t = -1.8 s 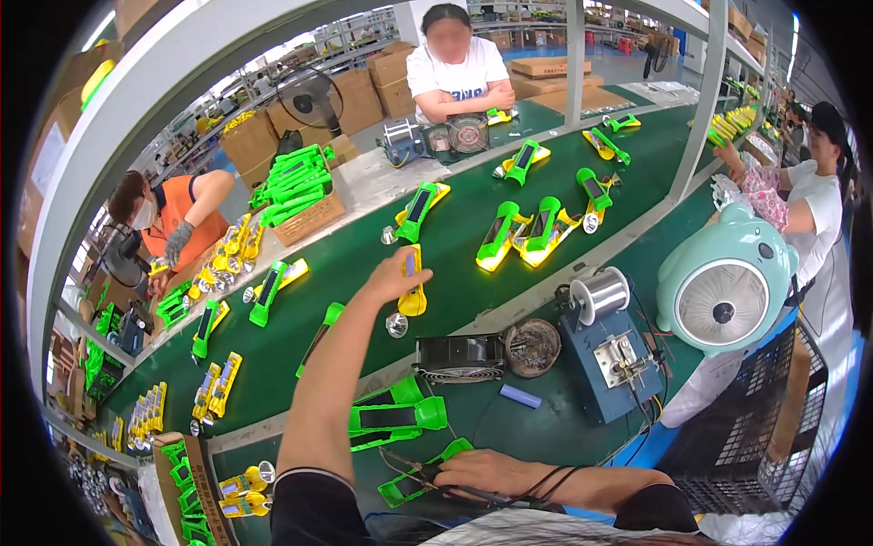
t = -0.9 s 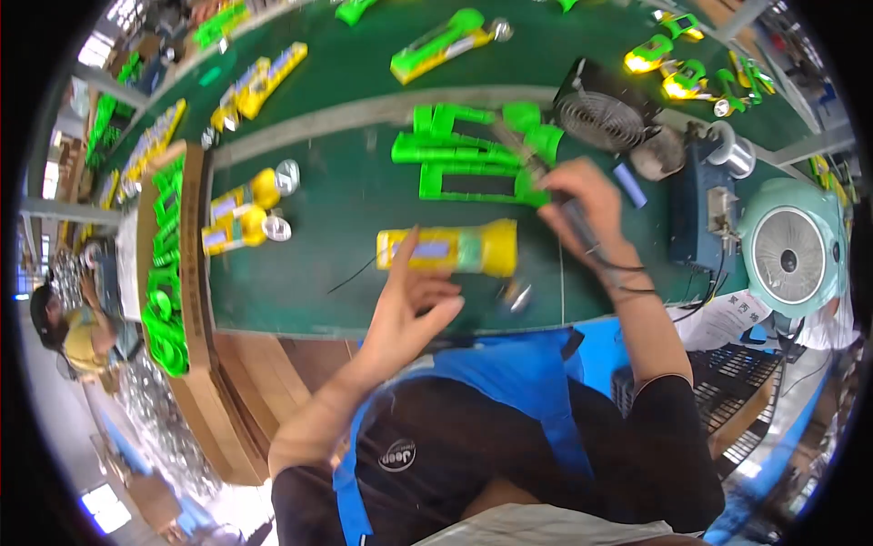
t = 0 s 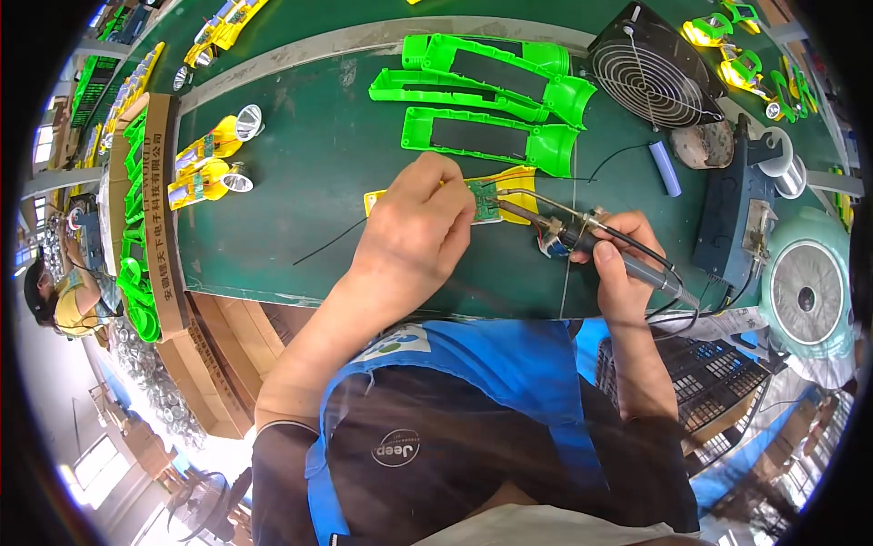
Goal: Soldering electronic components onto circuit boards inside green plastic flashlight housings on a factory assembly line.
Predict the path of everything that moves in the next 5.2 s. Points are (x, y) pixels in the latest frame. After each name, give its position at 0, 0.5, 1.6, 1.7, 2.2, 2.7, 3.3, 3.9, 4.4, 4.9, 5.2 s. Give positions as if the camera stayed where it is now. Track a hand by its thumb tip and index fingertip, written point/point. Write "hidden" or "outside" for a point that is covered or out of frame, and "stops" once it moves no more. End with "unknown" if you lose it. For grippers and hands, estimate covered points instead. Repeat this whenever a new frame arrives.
soldering iron with solder feed tube: (600, 247) (585, 252) (617, 175) (604, 182) (542, 195) (589, 207) (588, 208) (609, 217) (630, 197) (594, 201) (626, 218)
yellow flashlight half with circuit board: (457, 201) (455, 202) (459, 201) (430, 224) (412, 240) (412, 240) (412, 240) (412, 240) (412, 240) (444, 241) (447, 237)
green flashlight shell with solar panel: (487, 139) (487, 139) (487, 139) (487, 139) (496, 154) (495, 182) (493, 181) (505, 185) (514, 181) (478, 192) (483, 196)
left hand: (464, 217)/(464, 208) (461, 207)/(460, 203) (457, 205)/(459, 202) (429, 234)/(429, 224) (424, 179)/(423, 169) (445, 173)/(449, 167) (449, 171)/(448, 168) (443, 169)/(442, 168) (453, 220)/(458, 205) (487, 221)/(498, 208) (487, 207)/(491, 206)
right hand: (596, 238)/(600, 231) (580, 251)/(593, 240) (602, 198)/(623, 164) (593, 201)/(613, 171) (532, 204)/(539, 178) (579, 194)/(580, 190) (575, 195)/(578, 190) (614, 219)/(613, 205) (646, 219)/(644, 188) (614, 212)/(606, 180) (624, 209)/(619, 200)

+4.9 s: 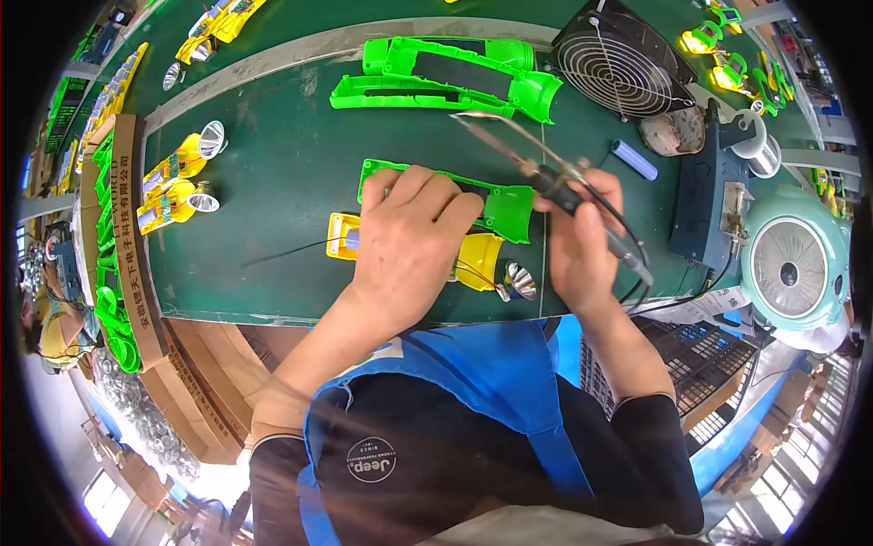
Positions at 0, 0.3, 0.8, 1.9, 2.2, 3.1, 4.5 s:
soldering iron with solder feed tube: (566, 195) (599, 210) (596, 212) (590, 216) (587, 232) (564, 256) (559, 137)
yellow flashlight half with circuit board: (416, 247) (419, 243) (415, 244) (416, 243) (430, 250) (438, 253) (363, 273)
green flashlight shell with solar panel: (447, 195) (452, 199) (448, 200) (454, 193) (454, 193) (454, 193) (343, 239)
green flashlight shell with solar panel: (471, 76) (471, 76) (471, 76) (471, 76) (471, 76) (471, 76) (447, 69)
left hand: (458, 224)/(468, 210) (457, 209)/(461, 209) (458, 210)/(457, 212) (314, 257)/(324, 226) (402, 254)/(413, 245) (421, 258)/(423, 253) (316, 292)/(279, 282)
right hand: (586, 205)/(577, 174) (596, 201)/(591, 193) (579, 210)/(580, 197) (603, 229)/(601, 209) (599, 233)/(592, 220) (555, 254)/(557, 239) (551, 140)/(555, 112)

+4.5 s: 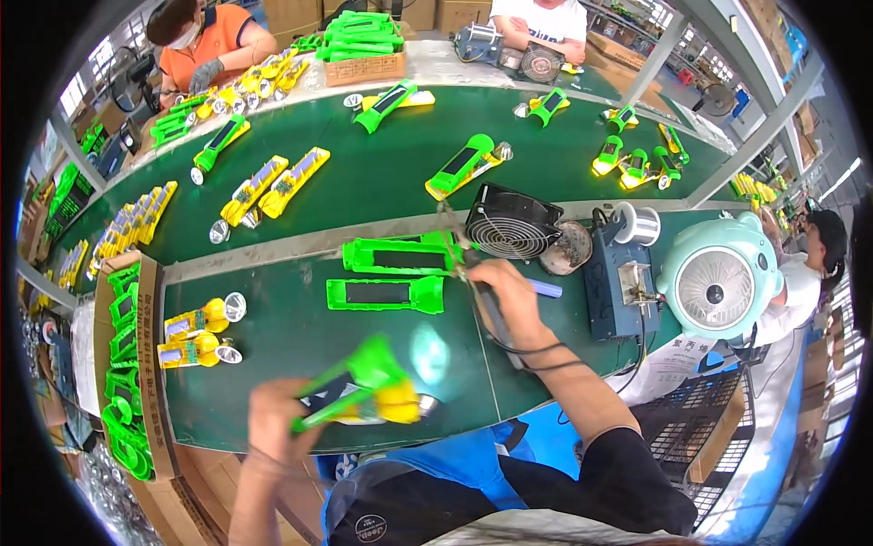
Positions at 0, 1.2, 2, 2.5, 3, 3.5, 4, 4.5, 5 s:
soldering iron with solder feed tube: (480, 289) (435, 340) (524, 367) (500, 372) (498, 375) (502, 373) (504, 368) (538, 321) (464, 302)
yellow flashlight half with circuit board: (362, 405) (392, 205) stops
green flashlight shell with solar panel: (344, 384) (376, 177) stops
yellow flashlight half with circuit board: (295, 182) (272, 304) (400, 361) stops
green flashlight shell with solar panel: (386, 293) (400, 314) stops
green flashlight shell with solar panel: (400, 258) (385, 282) stops
left hand: (325, 423)/(300, 411) (282, 307)/(290, 278) (404, 353)/(409, 336) (400, 367)/(400, 361) stops
right hand: (477, 293)/(473, 274) (430, 344)/(423, 333) (534, 368)/(533, 357) (498, 371)/(506, 363) (494, 378)/(503, 366) (497, 376)/(504, 364) (502, 373)/(510, 358) (551, 337)/(558, 311) (453, 319)/(460, 288)

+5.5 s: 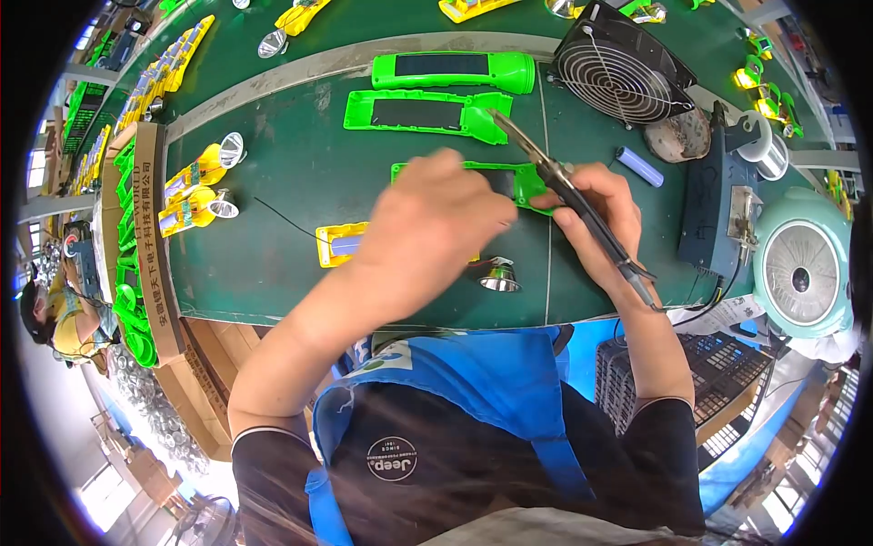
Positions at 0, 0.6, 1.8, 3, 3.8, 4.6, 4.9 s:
soldering iron with solder feed tube: (573, 199) (603, 191) (571, 190) (578, 165) (558, 191) (596, 212) (600, 214)
yellow flashlight half with circuit board: (396, 243) (396, 243) (396, 243) (423, 234) (430, 245) (423, 244) (422, 244)
green flashlight shell with solar panel: (475, 184) (473, 184) (475, 182) (475, 179) (454, 200) stops
left hand: (479, 231)/(506, 209) (405, 196)/(405, 190) (414, 178)/(411, 179) (465, 229)/(469, 226) (459, 210)/(464, 208) (460, 214)/(460, 214) (462, 213)/(461, 214)
right hand: (549, 213)/(568, 179) (601, 195)/(606, 176) (575, 190)/(576, 179) (585, 171)/(580, 150) (573, 191)/(557, 173) (583, 207)/(583, 195) (580, 210)/(583, 199)

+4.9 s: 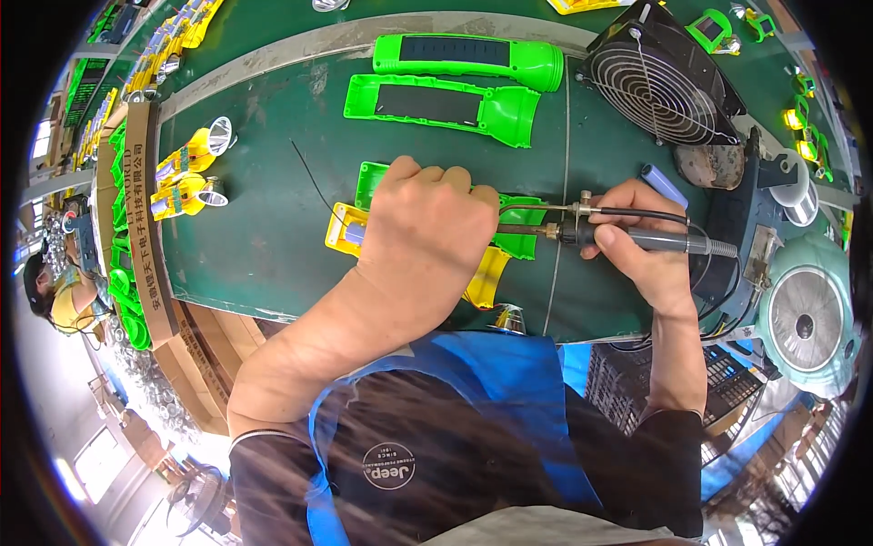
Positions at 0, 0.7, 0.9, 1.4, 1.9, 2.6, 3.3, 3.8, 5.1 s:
soldering iron with solder feed tube: (614, 236) (609, 240) (569, 255) (621, 257) (619, 254) (584, 271) (588, 278) (579, 286) (538, 234)
left hand: (463, 219)/(462, 222) (462, 215)/(460, 217) (466, 216)/(460, 219) (469, 209)/(463, 214) (303, 230)/(311, 202) (417, 267)/(422, 267) (419, 261)/(422, 263) (414, 263)/(418, 264) (379, 199)/(389, 179)
right hand: (593, 230)/(597, 216) (601, 272)/(616, 229) (547, 277)/(571, 238) (640, 283)/(634, 247) (629, 277)/(636, 250) (577, 260)/(579, 248) (585, 276)/(587, 255) (560, 285)/(568, 267) (518, 230)/(529, 213)

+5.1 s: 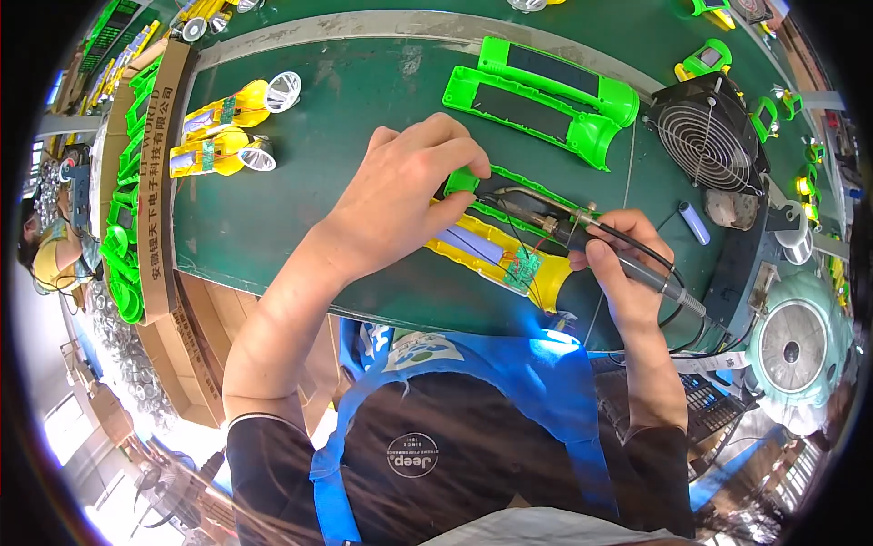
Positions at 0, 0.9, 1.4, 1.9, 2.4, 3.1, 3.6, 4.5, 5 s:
soldering iron with solder feed tube: (600, 248) (630, 185) (639, 224) (629, 230) (619, 191) (620, 279) (607, 280) (613, 277) (691, 253)
yellow flashlight half with circuit board: (491, 254) (491, 264) outside outside stops
green flashlight shell with solar panel: (521, 205) (498, 223) outside outside stops
green flashlight shell with solar panel: (529, 115) (529, 116) (565, 185) (552, 188) (544, 164) (552, 170) stops
yellow flashlight half with circuit board: hidden outside outside outside (463, 209) (495, 212) (488, 211) (492, 214) (476, 224)
left hand: (456, 193)/(475, 175) (432, 266)/(441, 235) outside (594, 3)/outside (448, 254)/(431, 156) (498, 207)/(499, 194) (489, 215)/(496, 213) (490, 215)/(496, 213) (473, 223)/(483, 212)
right hand: (584, 243)/(592, 230) (594, 184)/(631, 156) (612, 231)/(645, 210) (596, 217)/(629, 198) (594, 194)/(611, 172) (625, 279)/(624, 271) (603, 278)/(609, 267) (617, 283)/(620, 266) (696, 279)/(703, 250)

